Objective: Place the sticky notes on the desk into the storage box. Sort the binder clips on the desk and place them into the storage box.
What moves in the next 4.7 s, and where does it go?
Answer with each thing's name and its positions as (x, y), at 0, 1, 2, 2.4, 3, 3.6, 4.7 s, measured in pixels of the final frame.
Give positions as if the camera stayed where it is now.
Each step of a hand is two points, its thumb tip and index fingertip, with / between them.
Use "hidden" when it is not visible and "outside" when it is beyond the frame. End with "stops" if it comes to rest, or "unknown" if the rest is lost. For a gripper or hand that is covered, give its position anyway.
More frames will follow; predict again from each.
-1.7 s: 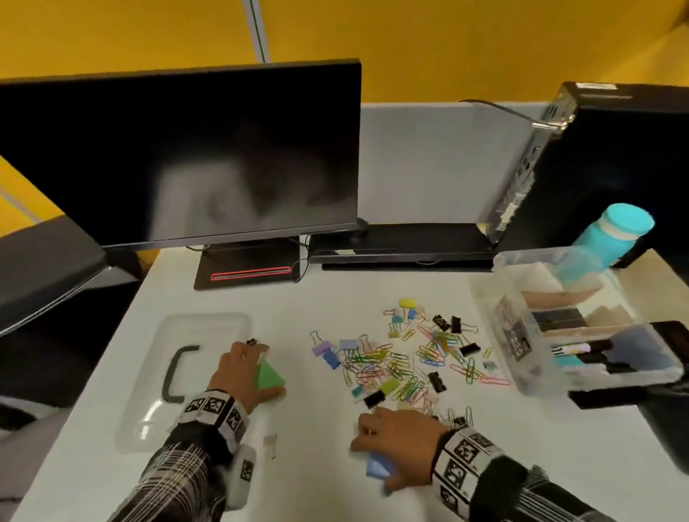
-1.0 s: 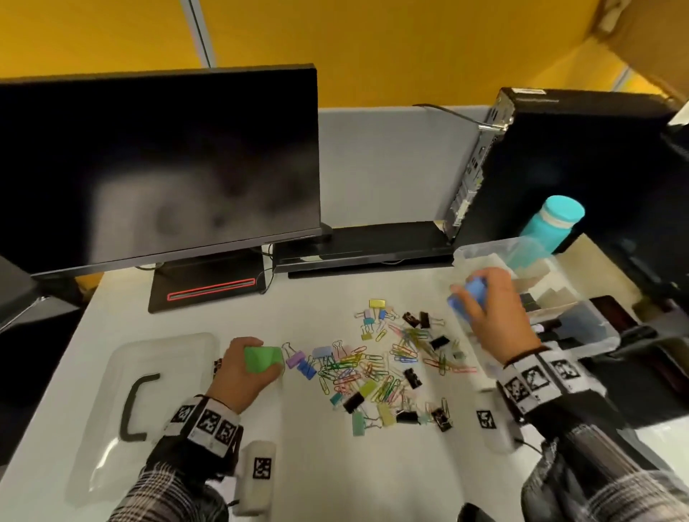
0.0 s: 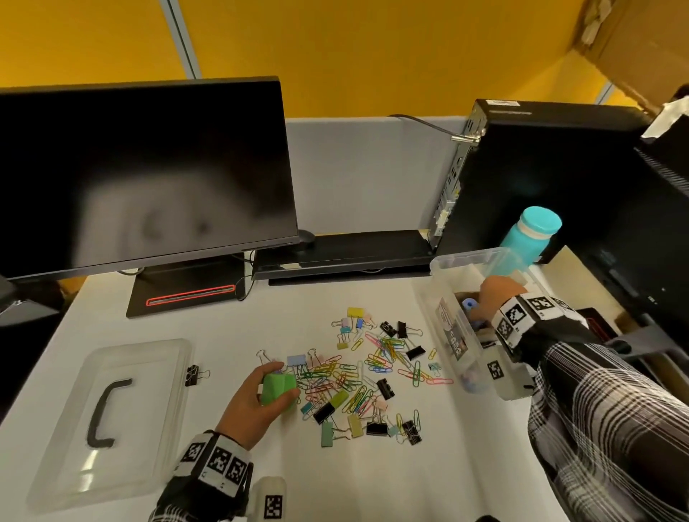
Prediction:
small blue box: (469, 306) hidden (475, 318) stops
small green box: (278, 387) (456, 309) (496, 314) stops
lime green binder clip: (339, 399) (339, 399) (339, 399) (339, 399) (339, 399) (352, 388) (361, 403)
mint green binder clip: (327, 434) (327, 434) (327, 434) (327, 434) (327, 434) (327, 434) (357, 374)
left hand: (297, 393)/(286, 365) (483, 328)/(464, 274) (489, 351)/(469, 304) (487, 352)/(467, 303) (291, 392)/(288, 348) (279, 383)/(282, 367) (286, 386)/(294, 366)
right hand: (471, 314)/(487, 309) (463, 294)/(442, 304) (504, 311)/(496, 301) (507, 306)/(493, 305) (366, 358)/(358, 358) (345, 398)/(347, 368) (352, 384)/(345, 370)

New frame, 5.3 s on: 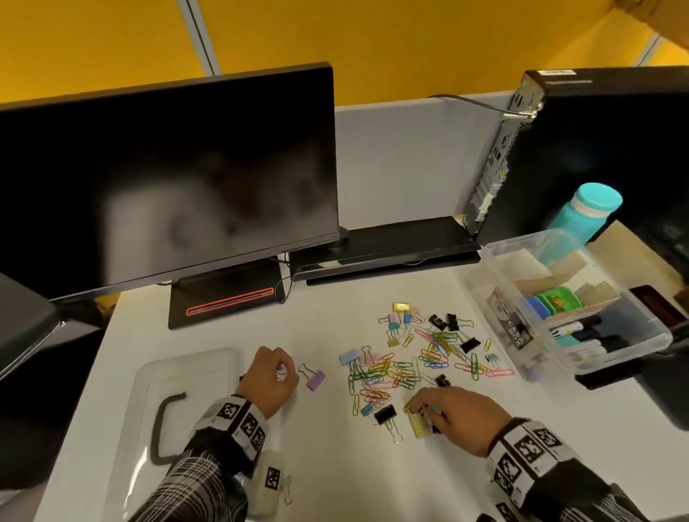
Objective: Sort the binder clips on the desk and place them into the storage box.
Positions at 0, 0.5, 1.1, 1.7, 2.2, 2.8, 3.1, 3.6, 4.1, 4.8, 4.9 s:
purple binder clip: (315, 380) (312, 379) (325, 385) (364, 374) (528, 254) hidden hidden hidden hidden hidden hidden
pale yellow binder clip: (419, 424) (418, 428) (545, 278) hidden hidden hidden hidden hidden hidden hidden hidden
bright yellow binder clip: (401, 307) (401, 307) (401, 307) (401, 307) (401, 307) (401, 307) (401, 307) (410, 309) (419, 311) (452, 304) (453, 305)
left hand: (293, 372)/(293, 370) (320, 380)/(319, 370) (338, 397)/(332, 384) (382, 386)/(376, 368) (535, 265)/(527, 247) (436, 309)/(437, 291) (392, 324)/(384, 305) (394, 324)/(385, 309) (395, 326)/(391, 311) (363, 311)/(377, 315) (375, 311)/(382, 319)
right hand: (428, 407)/(408, 406) (421, 432)/(412, 403) (511, 238)/(515, 253) (533, 249)/(531, 245) (574, 317)/(589, 288) (546, 315)/(548, 280) (441, 307)/(430, 296) (408, 323)/(394, 310) (418, 317)/(414, 317) (446, 291)/(444, 298) (431, 301)/(442, 309)

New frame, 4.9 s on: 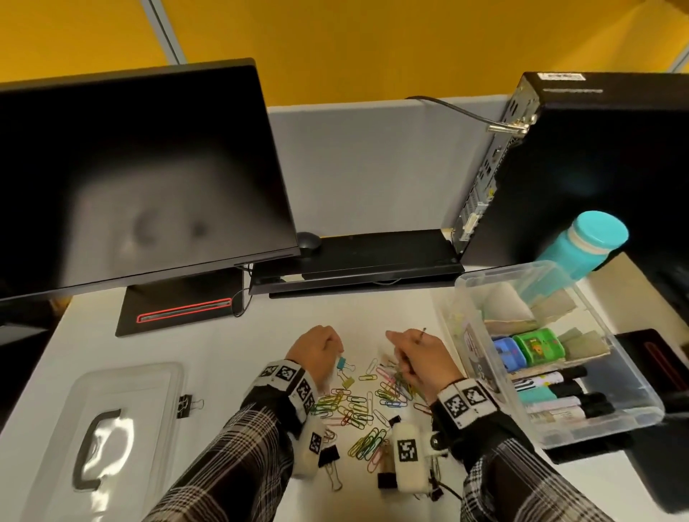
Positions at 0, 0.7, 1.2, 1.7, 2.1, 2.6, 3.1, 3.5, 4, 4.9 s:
small yellow binder clip: (348, 382) (348, 382) (343, 377) (339, 376) (426, 347) hidden hidden hidden hidden hidden
black binder clip: (405, 359) (405, 359) (405, 359) (405, 359) (405, 359) (405, 359) (405, 359) (391, 372) (325, 361) (314, 366)
left hand: (331, 337)/(339, 347) (327, 338)/(338, 344) (341, 379)/(353, 357) (346, 378)/(343, 363) (425, 351)/(423, 331) (511, 301)/(518, 282) (399, 369)/(409, 347) (393, 373)/(395, 356) (332, 363)/(334, 351) (317, 375)/(310, 375)
right hand: (390, 335)/(400, 347) (410, 336)/(411, 347) (449, 295)/(448, 323) (498, 294)/(498, 290) (570, 381)/(594, 351) (582, 385)/(586, 353) (430, 388)/(433, 353) (423, 381)/(430, 360) (421, 350)/(424, 324) (434, 391)/(434, 379)

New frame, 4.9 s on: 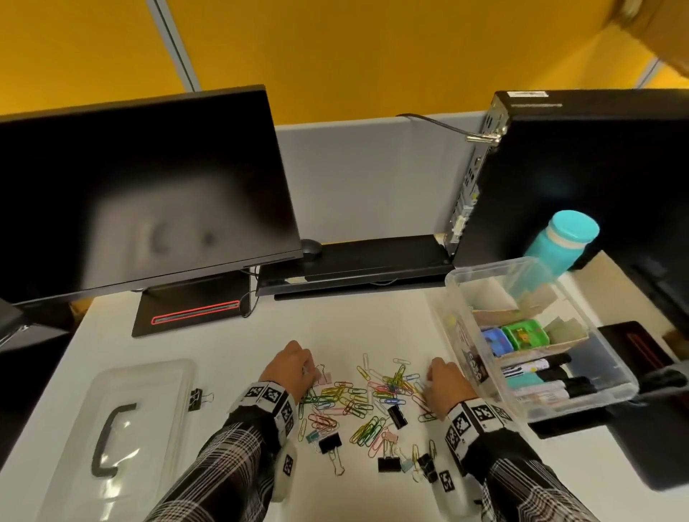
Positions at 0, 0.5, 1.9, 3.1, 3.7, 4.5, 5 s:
pale blue binder clip: hidden hidden (292, 389) (379, 357) hidden hidden hidden
black binder clip: (427, 467) (427, 467) (427, 467) (427, 467) (427, 467) (427, 468) (441, 451)
left hand: (320, 368)/(313, 368) (324, 354)/(320, 359) (290, 392)/(292, 374) (391, 365)/(385, 345) (498, 296)/(493, 268) (395, 479)/(404, 448) (385, 467)/(395, 447)
right hand: (430, 382)/(431, 371) (428, 371)/(424, 366) (399, 421)/(394, 394) (529, 340)/(523, 319) (558, 371)/(564, 343) (426, 482)/(416, 452) (437, 462)/(432, 434)

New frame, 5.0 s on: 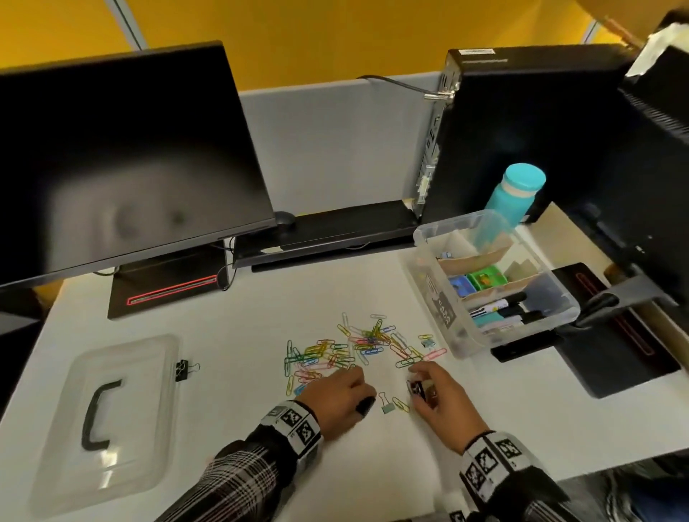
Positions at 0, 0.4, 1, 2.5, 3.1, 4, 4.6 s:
large black binder clip: (316, 394) (316, 394) (316, 394) (316, 394) (316, 394) (375, 336) (400, 340)
black binder clip: (365, 405) (318, 347) hidden (251, 358) hidden hidden hidden
black binder clip: (418, 389) (413, 395) (405, 405) (430, 370) (418, 370) (396, 370) (421, 362)
small teal binder clip: (299, 389) (299, 389) (299, 389) (299, 389) (299, 389) (303, 392) (293, 403)
small mint binder clip: (388, 407) (388, 407) (393, 387) hidden hidden hidden hidden
left hand: (368, 405)/(376, 389) (323, 359)/(318, 344) (269, 335)/(275, 325) (273, 350)/(276, 345) (263, 371)/(270, 392) (300, 396)/(309, 374) (299, 404)/(298, 395)
right hand: (415, 396)/(408, 373) (412, 389)/(408, 386) (387, 390)/(392, 389) (406, 338)/(411, 354) (326, 400)/(340, 403) (377, 348)/(373, 351) (405, 333)/(394, 335)

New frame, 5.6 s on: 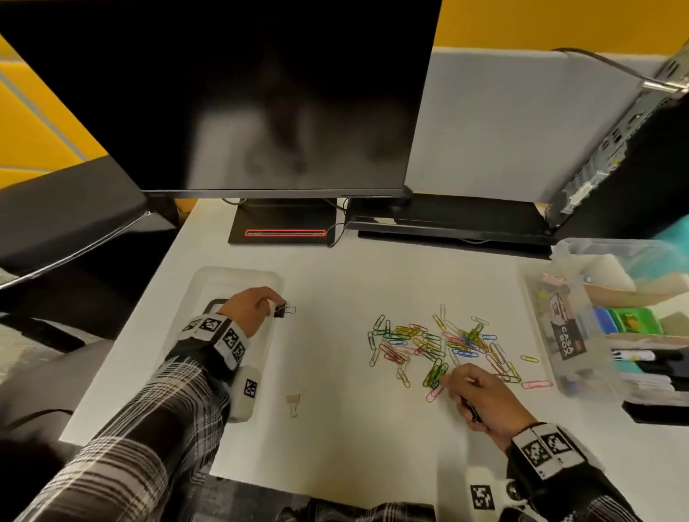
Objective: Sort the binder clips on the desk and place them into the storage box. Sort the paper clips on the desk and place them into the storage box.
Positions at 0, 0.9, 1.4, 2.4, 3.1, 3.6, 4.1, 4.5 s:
black binder clip: (280, 310) (283, 307) (299, 319) (406, 346) hidden hidden hidden hidden
pale pink binder clip: (293, 399) (289, 401) (336, 363) hidden hidden hidden hidden hidden
left hand: (261, 296)/(280, 300) (285, 316)/(282, 297) (302, 327)/(299, 311) (415, 358)/(415, 337) (594, 265)/(590, 253) (604, 250)/(618, 239) (393, 342)/(392, 314) (404, 356)/(406, 329)
right hand: (441, 378)/(453, 386) (283, 401)/(301, 394) (333, 374)/(337, 356) (627, 270)/(623, 256) (666, 337)/outside (672, 339)/outside (498, 380)/(512, 340) (461, 395)/(481, 355)

